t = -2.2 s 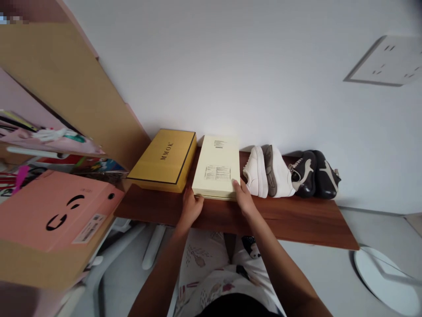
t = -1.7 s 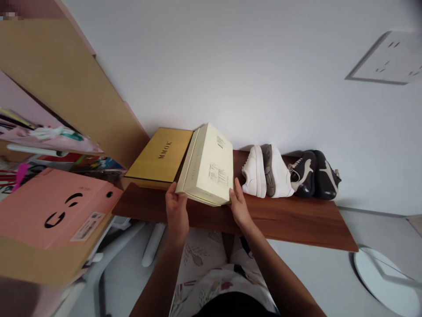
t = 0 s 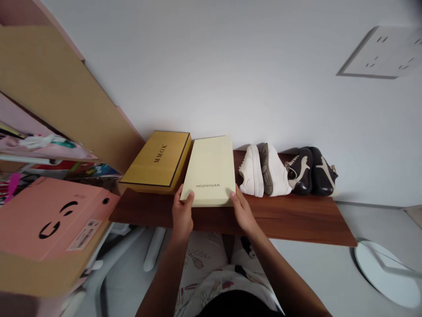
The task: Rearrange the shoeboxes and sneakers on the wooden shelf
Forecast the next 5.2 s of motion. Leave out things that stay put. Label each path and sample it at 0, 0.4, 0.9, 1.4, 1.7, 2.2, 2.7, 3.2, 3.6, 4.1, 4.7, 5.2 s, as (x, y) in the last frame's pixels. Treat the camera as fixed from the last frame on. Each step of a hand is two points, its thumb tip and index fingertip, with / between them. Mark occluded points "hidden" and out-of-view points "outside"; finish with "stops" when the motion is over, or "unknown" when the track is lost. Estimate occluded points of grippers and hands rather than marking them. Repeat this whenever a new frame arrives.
black sneaker with cream stripe: (300, 171) (300, 171) (300, 171) (300, 171) (300, 171) (300, 171) (300, 171) (300, 171) (301, 169) (292, 167) (292, 168) (296, 168)
black sneaker with cream stripe: (323, 172) (323, 172) (323, 172) (323, 172) (323, 172) (323, 172) (323, 172) (323, 172) (325, 172) (332, 173) (318, 169) (321, 170)
left hand: (191, 192)/(183, 186) (194, 191)/(186, 183) (195, 184)/(188, 178) (257, 198)/(245, 183) (258, 191)/(245, 181) (260, 196)/(259, 187) (256, 190)/(256, 184) (256, 188)/(255, 181) (304, 195)/(298, 175) (310, 194)/(306, 183) (311, 190)/(308, 183) (316, 185)/(316, 181)
right hand: (232, 194)/(233, 183) (234, 194)/(229, 185) (233, 188)/(230, 181) (292, 195)/(295, 193) (274, 191)/(281, 187) (271, 194)/(275, 187) (267, 192)/(268, 185) (266, 191)/(268, 183) (328, 183)/(335, 182) (319, 186)/(325, 185) (315, 191)/(316, 186) (321, 188)/(321, 182)

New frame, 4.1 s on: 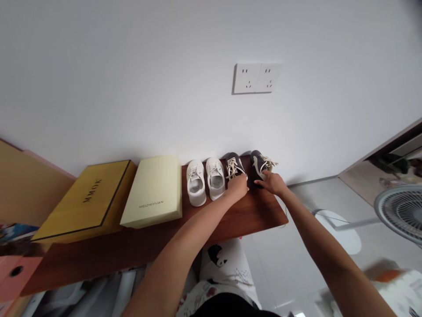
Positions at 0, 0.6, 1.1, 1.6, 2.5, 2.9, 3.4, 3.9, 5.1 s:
yellow shoebox with black trim: (88, 200) (88, 200) (88, 200) (88, 200) (82, 203) (80, 196) (90, 203) (85, 204) (88, 199)
black sneaker with cream stripe: (262, 167) (254, 167) (254, 167) (255, 171) stops
left hand: (248, 191)/(244, 182) (248, 187)/(247, 181) (248, 183)/(249, 178) (207, 235)/(210, 226) (60, 229)/(53, 229) (89, 245)/(92, 240) (103, 242)/(105, 241) (97, 243)/(93, 239) (188, 205)/(186, 203)
right hand: (255, 182)/(260, 179) (254, 187)/(255, 181) (255, 183)/(255, 178) (206, 238)/(203, 236) (153, 211)/(163, 209) (130, 235)/(125, 230) (143, 237)/(139, 236) (148, 243)/(142, 244) (230, 196)/(230, 196)

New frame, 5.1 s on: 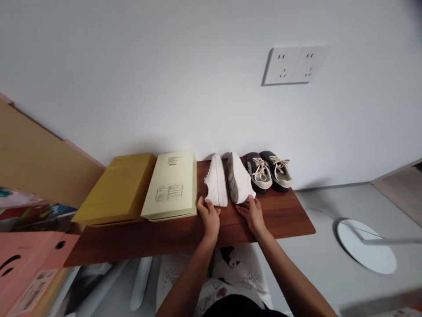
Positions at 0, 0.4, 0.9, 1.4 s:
left hand: (207, 202)/(203, 199) (273, 198)/(272, 184) (260, 177)/(260, 177) (266, 205)/(253, 188)
right hand: (250, 198)/(249, 197) (277, 184)/(287, 178) (296, 178)/(295, 177) (293, 193)/(299, 191)

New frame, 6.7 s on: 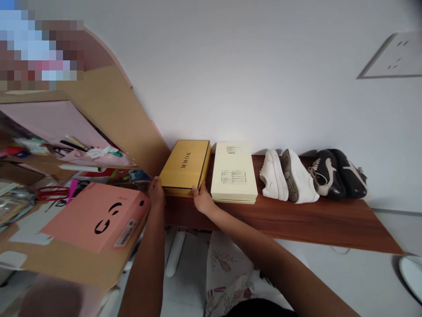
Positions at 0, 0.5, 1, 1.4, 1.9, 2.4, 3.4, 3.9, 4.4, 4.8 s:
left hand: (157, 178)/(161, 179) (165, 202)/(167, 198) (218, 202)/(218, 195) (217, 199)/(212, 191) (213, 197)/(210, 187) (217, 198)/(222, 193) (221, 194)/(210, 189) (220, 189)/(209, 184) (259, 204)/(251, 195) (283, 191)/(272, 187)
right hand: (193, 187)/(204, 182) (244, 183)/(242, 172) (250, 183)/(252, 173) (261, 188)/(260, 177) (244, 187)/(241, 175) (255, 187)/(254, 173) (257, 196)/(252, 187) (255, 189)/(253, 183) (315, 201)/(315, 194) (301, 196)/(300, 191)

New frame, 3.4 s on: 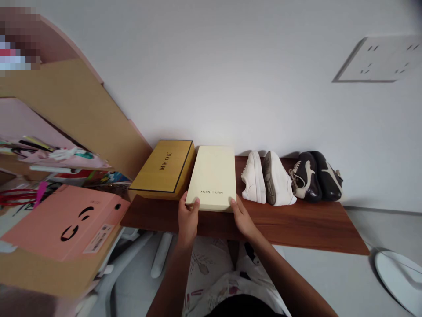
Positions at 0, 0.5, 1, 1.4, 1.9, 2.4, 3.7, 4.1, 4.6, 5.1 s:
white sneaker: (253, 179) (253, 179) (253, 179) (256, 175) (254, 170) (249, 172) stops
black sneaker with cream stripe: (305, 177) (305, 177) (305, 177) (305, 177) (305, 177) (305, 177) (303, 173) (297, 171) (297, 173) (297, 175)
black sneaker with cream stripe: (328, 177) (328, 177) (328, 177) (328, 177) (328, 177) (328, 177) (330, 177) (324, 174) (320, 174) (322, 178)
left hand: (198, 198)/(188, 192) (197, 193)/(188, 187) (233, 209)/(227, 199) (262, 195)/(252, 190) (261, 194)/(259, 187) (257, 194)/(257, 187) (311, 199)/(308, 187) (309, 195)/(308, 184) (309, 191)/(309, 187) (281, 215)/(283, 210)
right hand: (233, 200)/(231, 190) (232, 193)/(234, 186) (289, 206)/(291, 198) (278, 200)/(279, 194) (277, 198)/(282, 193) (270, 196)/(270, 190) (325, 197)/(331, 193) (321, 198)/(324, 190) (318, 193)/(317, 188) (305, 204)/(306, 196)

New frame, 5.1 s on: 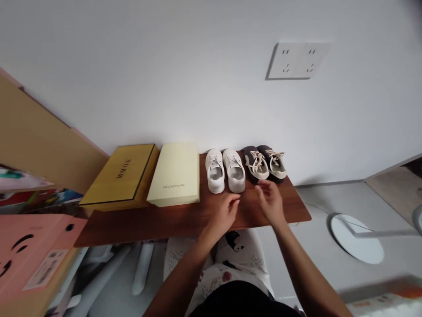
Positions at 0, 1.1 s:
yellow shoebox with black trim: (122, 176) (112, 169)
left hand: (237, 202)/(239, 198) (122, 204)/(110, 203)
right hand: (256, 189)/(257, 183) (154, 209)/(155, 202)

